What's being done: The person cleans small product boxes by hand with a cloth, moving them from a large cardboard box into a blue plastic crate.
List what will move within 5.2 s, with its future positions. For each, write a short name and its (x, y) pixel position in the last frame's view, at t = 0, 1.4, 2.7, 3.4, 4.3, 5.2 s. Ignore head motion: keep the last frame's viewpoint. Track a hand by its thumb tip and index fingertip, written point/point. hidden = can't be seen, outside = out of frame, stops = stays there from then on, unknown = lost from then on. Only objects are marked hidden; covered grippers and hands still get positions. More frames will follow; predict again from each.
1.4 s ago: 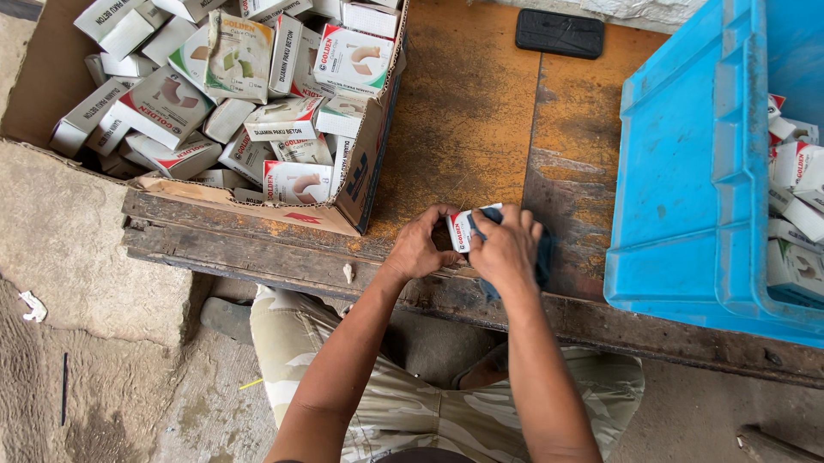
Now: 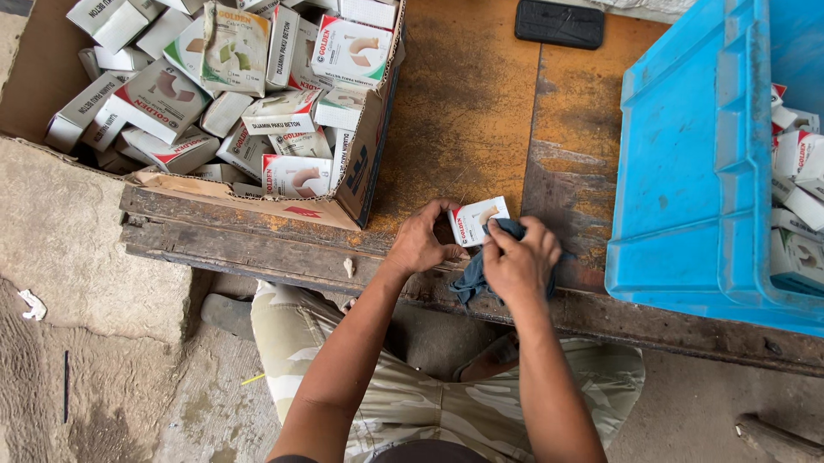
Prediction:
dark blue cloth: (487, 268) (460, 273) (481, 275) (482, 280) (481, 282) (489, 281)
right hand: (490, 240)/(489, 228) (462, 260)/(465, 242) (498, 241)/(500, 211) (486, 242)/(470, 218) (494, 266)/(472, 245) (501, 259)/(485, 232)

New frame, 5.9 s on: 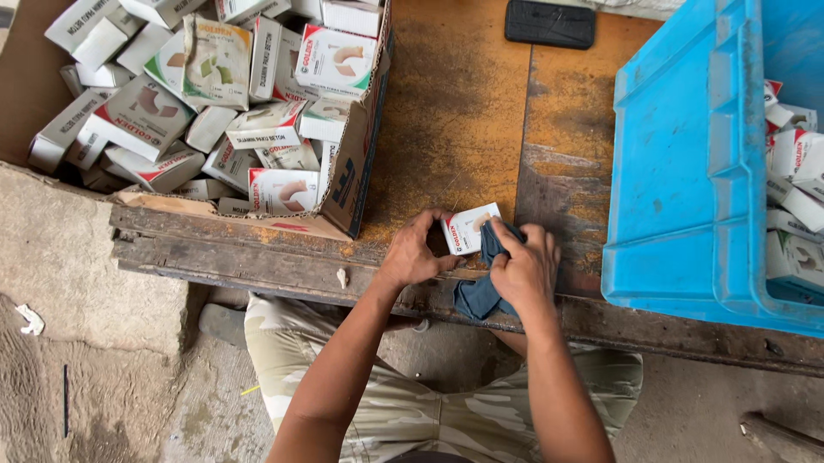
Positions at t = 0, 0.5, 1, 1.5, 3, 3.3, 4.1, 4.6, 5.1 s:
dark blue cloth: (484, 286) (481, 280) (471, 277) (470, 280) (458, 283) (457, 283) (442, 290) (450, 282) (466, 282)
left hand: (455, 261)/(447, 219) (462, 247)/(464, 229) (466, 255)/(468, 224) (460, 251)/(464, 225) (458, 246)/(462, 223) stops
right hand: (504, 257)/(496, 221) (504, 237)/(514, 223) (475, 246)/(475, 237) (488, 233)/(487, 229) (474, 235)/(475, 233) (481, 232)/(481, 234) (450, 248)/(444, 238) (480, 237)/(472, 227) (501, 227)/(496, 218)

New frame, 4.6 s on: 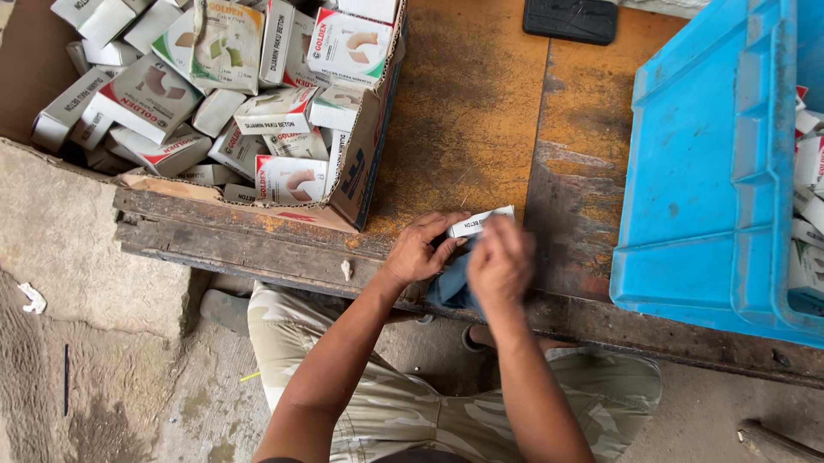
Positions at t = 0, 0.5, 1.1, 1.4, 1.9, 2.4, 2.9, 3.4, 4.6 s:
dark blue cloth: (455, 280) (471, 281) (467, 282) (472, 279) (466, 288) (464, 282) (458, 281) (458, 283) (467, 282)
left hand: (460, 241)/(466, 217) (462, 242)/(468, 218) (463, 242)/(467, 215) (460, 232)/(467, 213) (457, 261)/(465, 212) stops
right hand: (487, 236)/(480, 225) (510, 227)/(505, 217) (508, 231)/(504, 219) (516, 229)/(520, 218) (489, 228)/(489, 215) (482, 239)/(496, 216) (456, 262)/(464, 243) (451, 250)/(465, 227) (472, 261)/(493, 234)

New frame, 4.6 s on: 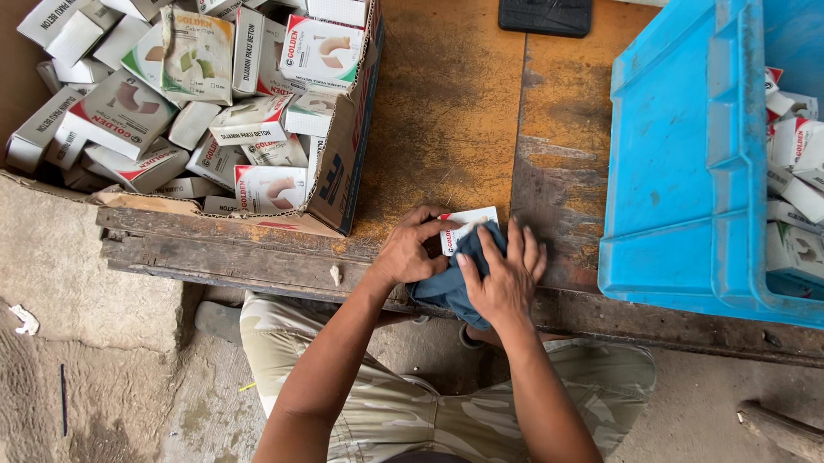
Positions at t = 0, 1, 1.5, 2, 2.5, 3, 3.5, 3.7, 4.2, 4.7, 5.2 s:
right hand: (459, 259)/(479, 231) (465, 238)/(479, 215) (440, 263)/(447, 240) (466, 245)/(481, 222) (441, 261)/(454, 234) (438, 254)/(446, 230) (470, 254)/(470, 235) (483, 254)/(481, 242) (453, 263)/(447, 253) (488, 258)/(488, 248) (449, 258)/(447, 244)

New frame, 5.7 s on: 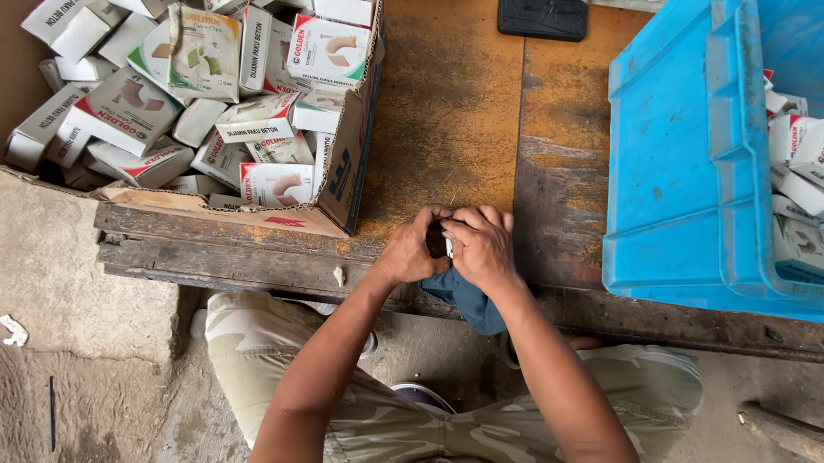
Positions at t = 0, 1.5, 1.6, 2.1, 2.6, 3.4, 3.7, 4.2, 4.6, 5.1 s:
small white Golden product box: (453, 242) (474, 239) (474, 237) (471, 242) (471, 242) (471, 242) (477, 241) (463, 249) (443, 237) (469, 235)
left hand: (448, 265)/(447, 215) (469, 263)/(475, 229) (469, 265)/(480, 230) (460, 267)/(472, 236) (463, 263)/(473, 236) (463, 262)/(474, 235) (462, 255)/(473, 235) (463, 289)/(466, 208) (454, 273)/(431, 205) (460, 260)/(451, 232)
right hand: (448, 231)/(444, 229) (488, 266)/(495, 250) (480, 268)/(486, 254) (471, 265)/(469, 255) (497, 246)/(494, 240) (498, 247)/(494, 239) (508, 243)/(504, 235) (485, 247)/(483, 240) (464, 264)/(465, 252) (484, 257)/(480, 247)

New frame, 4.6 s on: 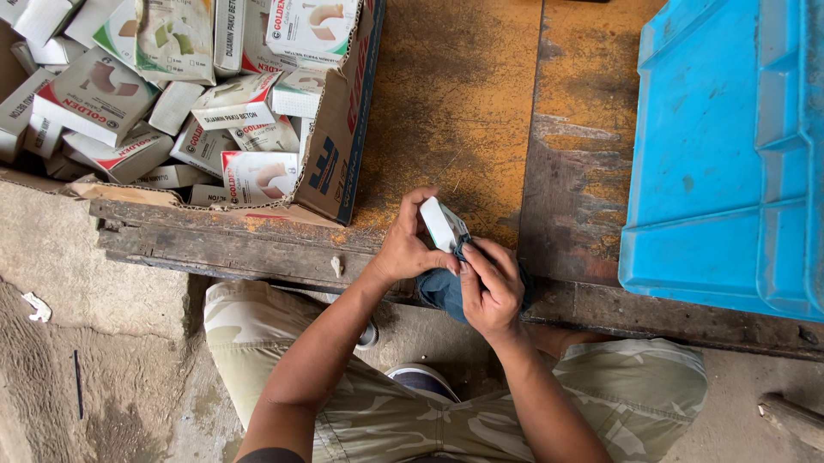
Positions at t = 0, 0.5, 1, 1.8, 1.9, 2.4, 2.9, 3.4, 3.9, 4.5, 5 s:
small white Golden product box: (444, 228) (471, 227) (481, 227) (484, 226) (484, 228) (483, 230) (486, 230) (473, 227) (480, 227) (472, 228) (472, 229)
dark blue cloth: (448, 288) (459, 285) (451, 286) (445, 288) (463, 287) (465, 286) (449, 286) (485, 277) (456, 282) (466, 295) (466, 295)
left hand: (455, 267)/(432, 193) (461, 254)/(452, 224) (460, 256)/(465, 231) (459, 250)/(464, 227) (460, 252)/(467, 232) (464, 252)/(470, 233) (463, 251)/(468, 233) (459, 244)/(471, 233) (460, 267)/(463, 211) stops
right hand: (464, 259)/(465, 247) (486, 251)/(482, 241) (469, 258)/(464, 246) (472, 256)/(464, 238) (501, 243)/(497, 233) (504, 240)/(498, 236) (459, 258)/(452, 254) (525, 231)/(527, 226) (461, 259)/(457, 244) (473, 242)/(466, 226) (475, 233)/(472, 230)

